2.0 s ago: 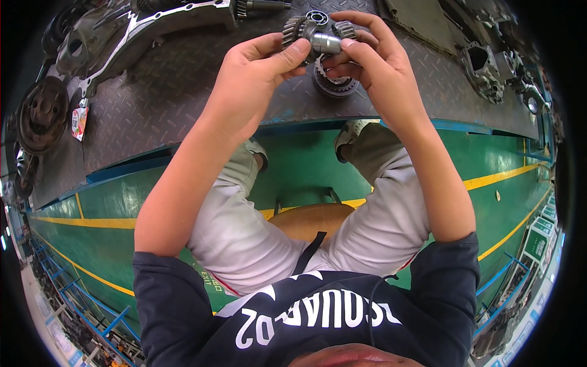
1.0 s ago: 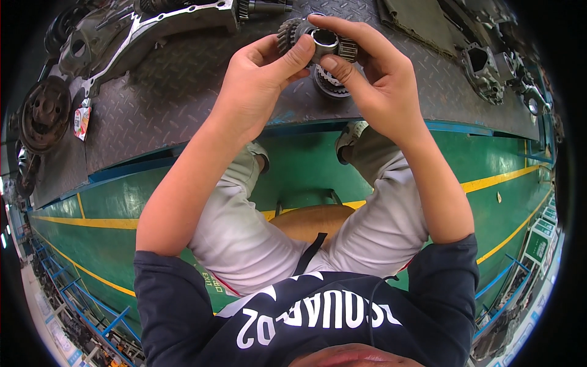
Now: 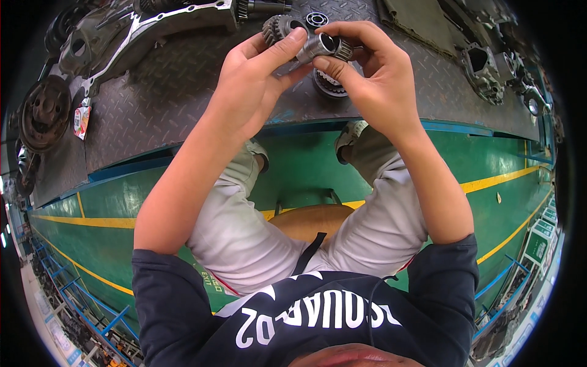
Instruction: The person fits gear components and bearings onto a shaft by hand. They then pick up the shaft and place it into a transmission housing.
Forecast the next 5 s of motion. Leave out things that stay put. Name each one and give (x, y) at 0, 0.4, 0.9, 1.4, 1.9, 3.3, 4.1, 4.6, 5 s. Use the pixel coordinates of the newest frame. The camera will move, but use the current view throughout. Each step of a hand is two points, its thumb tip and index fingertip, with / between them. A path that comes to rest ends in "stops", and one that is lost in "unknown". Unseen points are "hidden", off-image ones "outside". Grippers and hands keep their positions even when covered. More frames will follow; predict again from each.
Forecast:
helical steel gear: (283, 29) (278, 28) (275, 32) (279, 38) (265, 35) hidden hidden hidden hidden
chrome socket: (316, 48) (313, 48) (309, 55) (315, 60) (285, 71) (322, 51) (318, 53) (316, 57) (315, 61)
needle roller bearing cage: (343, 49) (338, 50) (330, 55) (330, 60) (307, 68) (353, 42) (340, 51) (341, 58) (343, 63)
left hand: (290, 33)/(303, 35) (289, 37)/(295, 33) (299, 48)/(289, 37) (304, 59)/(291, 44) (266, 29)/(272, 39) (327, 68)/(309, 39) (302, 66)/(308, 33) (298, 64)/(307, 36) (304, 68)/(313, 38)
right hand: (320, 58)/(320, 29) (315, 65)/(315, 33) (320, 74)/(324, 39) (317, 75)/(319, 46) (300, 83)/(300, 57) (342, 60)/(344, 15) (349, 60)/(335, 26) (351, 69)/(339, 34) (359, 73)/(344, 39)

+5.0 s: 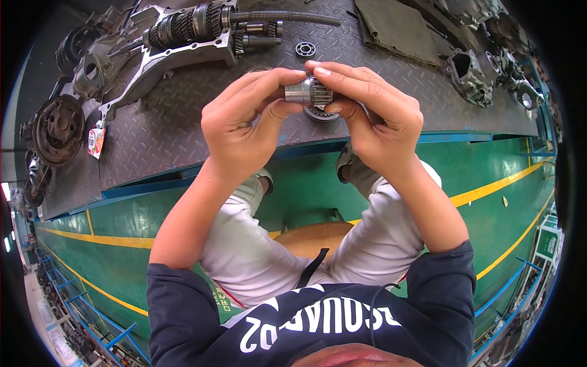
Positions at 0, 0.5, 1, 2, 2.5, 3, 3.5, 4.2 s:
chrome socket: (298, 92) (313, 85) (323, 91) (320, 73) (344, 69) (326, 84) (327, 90) (323, 90)
needle roller bearing cage: (321, 91) (321, 65) (324, 69) (298, 72) (281, 70) (302, 85) (304, 91) (299, 88)
left hand: (291, 97)/(295, 72) (301, 92)/(292, 72) (315, 106)/(301, 46) (304, 92)/(290, 69) (291, 86)/(278, 45) (306, 101)/(304, 61) (303, 102)/(300, 64) (309, 105)/(305, 66)
right hand: (338, 98)/(318, 71) (317, 101)/(314, 49) (315, 120)/(320, 49) (327, 81)/(315, 58) (345, 78)/(350, 52) (327, 97)/(330, 67) (327, 102)/(329, 76) (327, 102)/(329, 78)

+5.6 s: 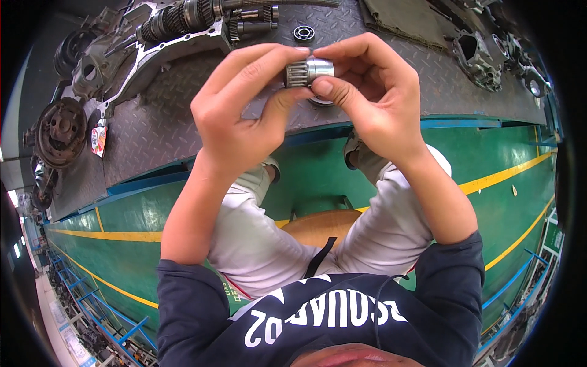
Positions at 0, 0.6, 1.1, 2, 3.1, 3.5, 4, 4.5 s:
chrome socket: (320, 71) (319, 57) (315, 64) (314, 66) (319, 69) (322, 75) (327, 81) (322, 80)
needle roller bearing cage: (296, 75) (289, 60) (294, 68) (291, 71) (298, 75) (300, 80) (302, 85) (295, 86)
left hand: (291, 82)/(292, 48) (289, 77)/(285, 36) (298, 84)/(295, 44) (300, 86)/(296, 48) (300, 86)/(298, 51) (297, 86)/(304, 56) (293, 91)/(308, 63) (295, 88)/(300, 62)
right hand: (315, 82)/(321, 60) (322, 65)/(324, 44) (314, 76)/(314, 51) (313, 81)/(314, 55) (315, 78)/(314, 62) (316, 86)/(317, 67) (319, 96)/(323, 72) (316, 93)/(321, 68)

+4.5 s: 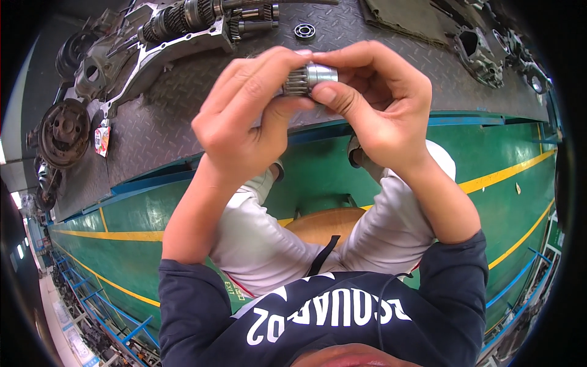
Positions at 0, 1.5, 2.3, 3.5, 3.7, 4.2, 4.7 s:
chrome socket: (322, 75) (336, 72) (341, 59) (322, 93) (331, 86) (337, 85) (289, 120)
needle roller bearing cage: (295, 82) (301, 71) (283, 64) (298, 98) (306, 93) (315, 96) (260, 128)
left hand: (295, 84)/(300, 58) (307, 93)/(292, 43) (290, 77)/(285, 42) (298, 99)/(305, 73) (300, 100)/(311, 67) (302, 104)/(309, 67) (263, 79)/(301, 55)
right hand: (316, 89)/(320, 64) (330, 88)/(330, 51) (330, 77)/(338, 36) (322, 107)/(316, 76) (324, 106)/(320, 76) (332, 101)/(320, 71) (284, 137)/(281, 96)

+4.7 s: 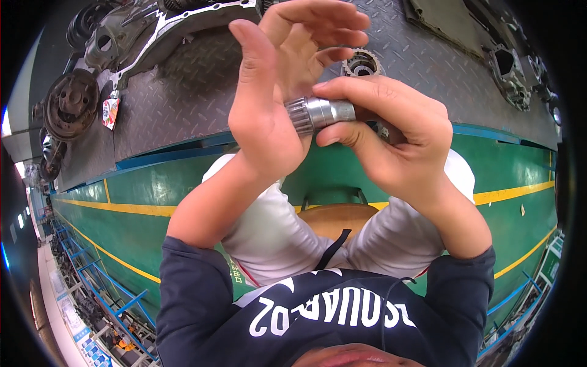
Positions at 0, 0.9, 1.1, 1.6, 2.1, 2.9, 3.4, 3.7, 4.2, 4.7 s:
helical steel gear: (298, 43) (298, 43) (298, 43) (294, 44) (332, 64) (334, 68) (336, 70) (338, 74) (342, 77) (331, 53)
chrome socket: (330, 112) (323, 109) (356, 75) (378, 48) (345, 53) (361, 72) (360, 76) (363, 83) (364, 88) (385, 58)
needle roller bearing cage: (299, 117) (305, 112) (338, 74) (362, 46) (337, 64) (344, 67) (342, 69) (344, 73) (344, 80) (371, 47)
left hand: (316, 61)/(355, 42) (252, 24)/(343, 34) (292, 19)/(309, 19) (303, 62)/(286, 26) (331, 82)/(336, 33) (349, 87)/(339, 32) (345, 87)/(343, 36) (343, 90)/(344, 39) (344, 94)/(346, 51) (345, 75)/(328, 24)
right hand: (322, 130)/(325, 84) (330, 120)/(317, 84) (357, 90)/(349, 64) (377, 59)/(368, 36) (357, 70)/(360, 52) (361, 85)/(367, 71) (357, 84)/(360, 67) (359, 93)/(361, 77) (365, 95)/(358, 78) (395, 59)/(367, 22)

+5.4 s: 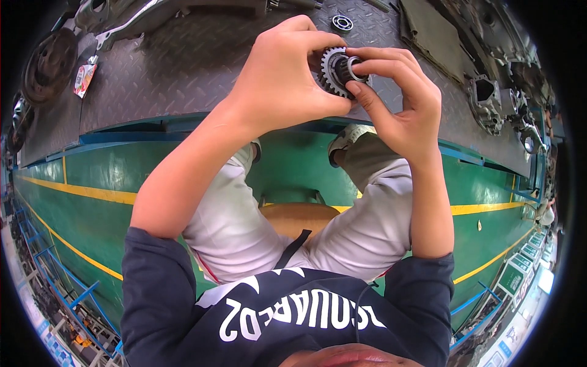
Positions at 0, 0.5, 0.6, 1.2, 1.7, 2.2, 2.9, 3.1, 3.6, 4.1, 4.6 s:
helical steel gear: (335, 72) (337, 76) (336, 73) (334, 80) (334, 80) (342, 69) (294, 42) (298, 34) (298, 34) (298, 34) hidden
chrome socket: (357, 70) (356, 71) (354, 69) (357, 77) (352, 75) (356, 71) (352, 62) (339, 66) (336, 66) (344, 63) (339, 48)
needle roller bearing cage: (344, 71) (347, 73) (345, 71) (345, 76) (343, 74) (343, 67) (366, 58) (353, 65) (350, 69) (364, 67) (396, 62)
left hand: (341, 97)/(340, 50) (343, 99)/(346, 57) (346, 95)/(346, 46) (354, 94)/(350, 56) (345, 84)/(349, 54) (341, 88)/(348, 39) (297, 60)/(298, 30) (329, 63)/(317, 69) (340, 50)/(329, 79) (338, 39)/(331, 71) (320, 17)/(323, 55)
right hand: (356, 85)/(361, 65) (363, 83)/(366, 76) (363, 80)/(366, 73) (361, 87)/(358, 61) (348, 87)/(359, 66) (348, 80)/(360, 56) (373, 66)/(361, 45) (356, 79)/(349, 49) (339, 87)/(343, 56) (350, 84)/(360, 51) (374, 79)/(390, 47)

